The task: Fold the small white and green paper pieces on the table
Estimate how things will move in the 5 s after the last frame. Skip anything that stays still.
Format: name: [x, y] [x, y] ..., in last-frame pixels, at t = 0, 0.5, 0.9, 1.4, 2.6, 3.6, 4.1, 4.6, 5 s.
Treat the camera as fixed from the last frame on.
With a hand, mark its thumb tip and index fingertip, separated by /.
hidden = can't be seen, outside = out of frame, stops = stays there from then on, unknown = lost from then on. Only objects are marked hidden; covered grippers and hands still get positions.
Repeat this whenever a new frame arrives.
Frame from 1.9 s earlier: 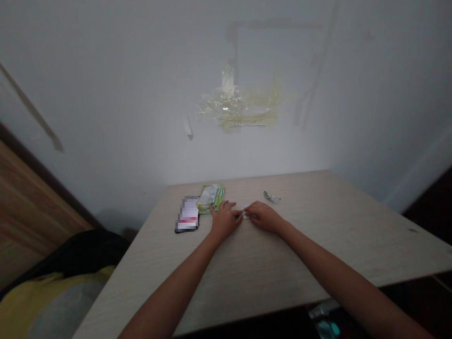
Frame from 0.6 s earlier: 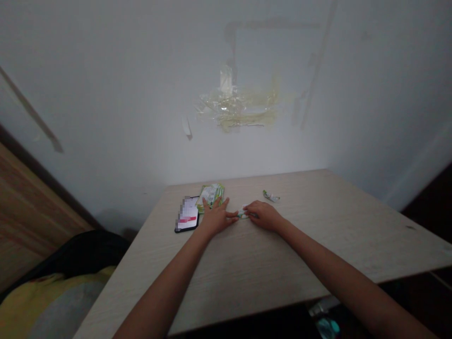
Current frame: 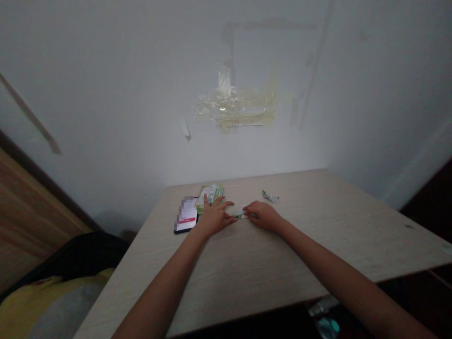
left hand: [237, 220]/[234, 221] [236, 217]/[238, 216] [240, 216]/[242, 210] [240, 211]/[243, 207] [236, 214]/[238, 214] [236, 214]/[240, 209] stops

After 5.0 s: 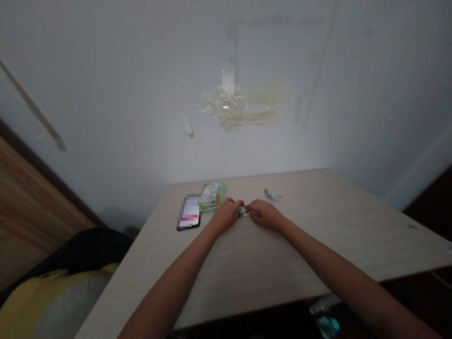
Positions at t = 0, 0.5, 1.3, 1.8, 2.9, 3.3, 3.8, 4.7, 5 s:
left hand: [240, 210]/[245, 206] [241, 210]/[244, 207] [238, 215]/[248, 210] [237, 211]/[241, 200] [241, 219]/[244, 219] [239, 216]/[243, 215] [240, 218]/[244, 217] [239, 216]/[242, 214] [241, 216]/[243, 214]

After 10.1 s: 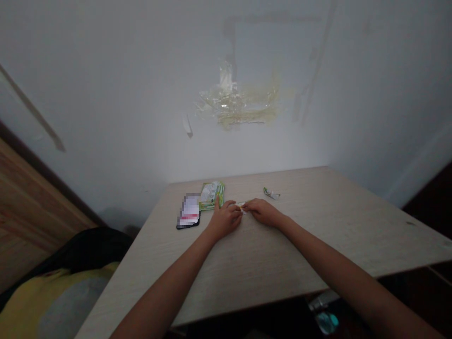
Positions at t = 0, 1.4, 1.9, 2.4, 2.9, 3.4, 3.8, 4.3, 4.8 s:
left hand: [241, 217]/[244, 216] [242, 217]/[246, 216] [244, 217]/[246, 217] [243, 216]/[245, 216] [240, 214]/[242, 214] [234, 210]/[235, 212] [232, 210]/[233, 211] [234, 211]/[236, 210] [236, 212]/[237, 212]

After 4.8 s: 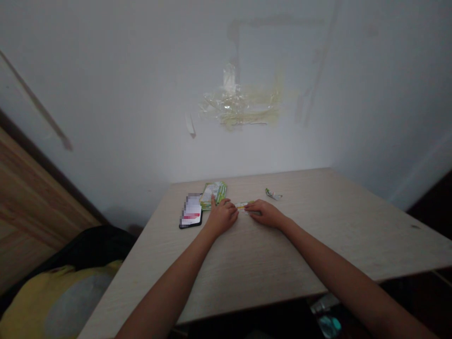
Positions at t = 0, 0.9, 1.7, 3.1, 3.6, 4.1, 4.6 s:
left hand: [238, 212]/[239, 213] [240, 215]/[240, 215] [246, 222]/[244, 214] [238, 214]/[239, 212] [235, 210]/[235, 209] [236, 210]/[236, 211] [240, 213]/[240, 209]

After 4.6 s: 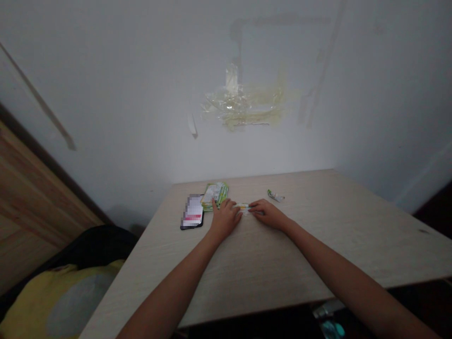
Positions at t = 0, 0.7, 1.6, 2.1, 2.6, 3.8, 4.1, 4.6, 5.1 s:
small white and green folded paper: [244, 208] [245, 209] [246, 218] stops

